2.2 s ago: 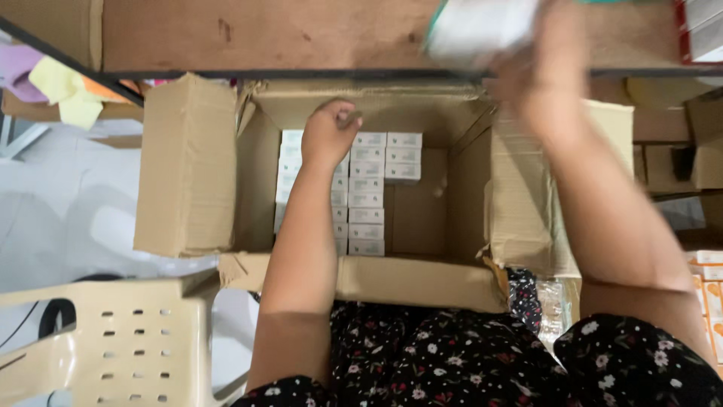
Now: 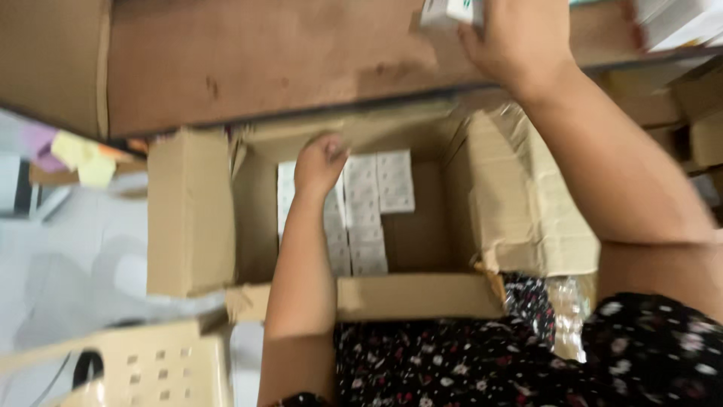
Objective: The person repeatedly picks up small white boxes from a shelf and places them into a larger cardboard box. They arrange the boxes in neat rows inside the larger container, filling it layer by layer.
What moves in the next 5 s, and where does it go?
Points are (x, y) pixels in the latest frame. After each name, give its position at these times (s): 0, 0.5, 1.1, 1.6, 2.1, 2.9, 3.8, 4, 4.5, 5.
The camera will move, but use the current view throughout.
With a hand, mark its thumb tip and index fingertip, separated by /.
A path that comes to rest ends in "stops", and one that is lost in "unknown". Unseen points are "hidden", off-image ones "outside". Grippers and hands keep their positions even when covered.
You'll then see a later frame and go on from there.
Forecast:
small white and green medicine box: (450, 11) (420, 137) (401, 216) stops
small white and green medicine box: hidden hidden outside outside (464, 32) hidden (442, 230) stops
small white and green medicine box: hidden hidden outside outside outside outside outside outside outside (425, 216)
left hand: (346, 154)/(336, 143) (343, 156)/(333, 145) (352, 156)/(345, 147) (351, 152)/(342, 140) (354, 151)/(345, 139) (357, 158)/(348, 144) (570, 8)/outside outside outside (424, 219)/(439, 185)
right hand: (456, 62)/(467, 31) (404, 230)/(404, 228) (382, 138)/(399, 122) outside (485, 52)/(502, 24) (401, 233)/(402, 231) (467, 87)/(479, 75) (465, 89)/(477, 77) (468, 88)/(481, 83) (476, 106)/(478, 103)

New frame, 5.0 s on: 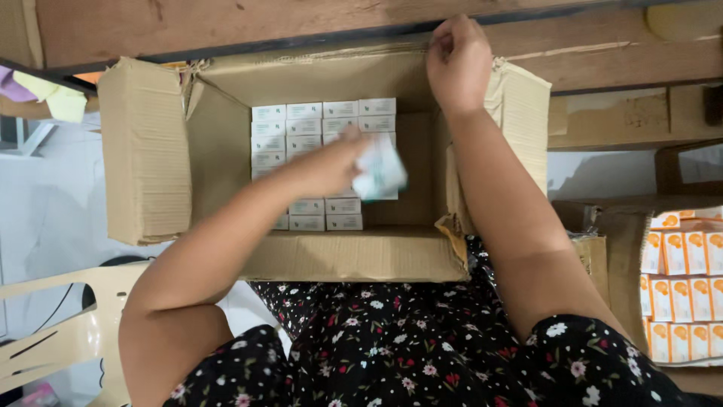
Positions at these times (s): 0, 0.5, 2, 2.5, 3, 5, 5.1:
small white and green medicine box: (381, 167) (396, 216) (397, 199) stops
left hand: (362, 173)/(384, 136) (376, 223)/(398, 202) outside unknown
right hand: (441, 43)/(441, 39) (441, 44)/(445, 40) (450, 27)/(464, 10) (475, 15)/(475, 10) (454, 36)/(464, 22) unknown

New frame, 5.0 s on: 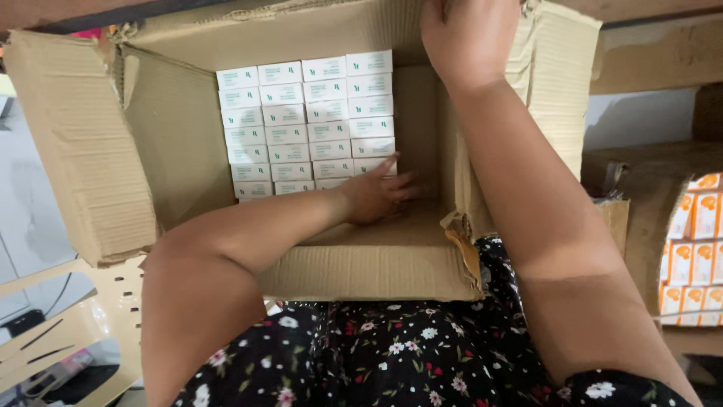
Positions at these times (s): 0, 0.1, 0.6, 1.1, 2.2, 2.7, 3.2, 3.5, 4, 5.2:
small white and green medicine box: hidden hidden hidden hidden hidden (401, 12) (422, 70) (430, 78) (427, 68) hidden
left hand: (385, 216)/(400, 207) (381, 216)/(402, 207) (410, 187)/(420, 167) (478, 151)/(478, 141) unknown

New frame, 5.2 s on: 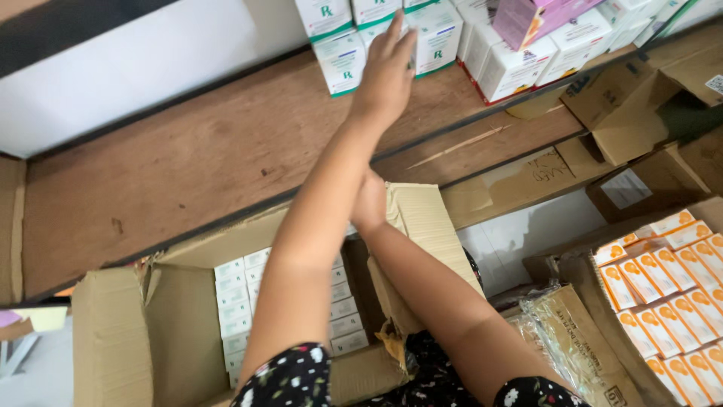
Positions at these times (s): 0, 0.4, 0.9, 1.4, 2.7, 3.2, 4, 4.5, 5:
small white and green medicine box: (435, 40) (443, 30) (455, 43) (457, 57) (368, 242) (364, 237) (347, 239) stops
small white and green medicine box: (341, 64) (341, 64) (341, 64) (341, 64) (341, 64) (341, 64) (341, 64) (334, 68) (287, 187)
left hand: (404, 68)/(412, 31) (428, 57)/(425, 35) (416, 70)/(439, 21) (439, 66)/(446, 40) (351, 250)/(362, 233) (352, 245)/(352, 229) (235, 260)/(232, 249) (230, 248)/(224, 237) (231, 250)/(221, 242)
right hand: (335, 178)/(342, 169) (330, 177)/(337, 168) (336, 181)/(342, 173) (331, 184)/(336, 177) (349, 180)/(351, 178) (350, 179)/(352, 177) (332, 149)/(328, 135) (343, 86)/(327, 61) (291, 204)/(255, 186)

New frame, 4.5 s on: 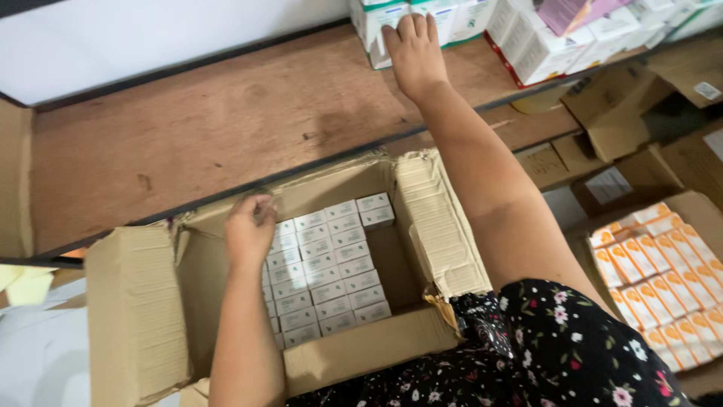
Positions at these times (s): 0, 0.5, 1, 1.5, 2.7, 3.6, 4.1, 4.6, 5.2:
small white and green medicine box: (382, 36) (341, 148) hidden hidden (368, 222) stops
small white and green medicine box: hidden hidden hidden hidden outside (389, 169) (376, 258) (376, 246) (375, 233)
left hand: (274, 207)/(266, 196) (270, 210)/(261, 202) (269, 214)/(262, 205) (272, 217)/(263, 207) (273, 211)/(265, 200) (275, 213)/(268, 202) (275, 221)/(268, 210) (276, 223)/(269, 213) (280, 219)/(272, 209)
right hand: (400, 51)/(390, 23) (359, 160)/(327, 137) (375, 243)/(361, 222) (372, 226)/(376, 227) outside unknown

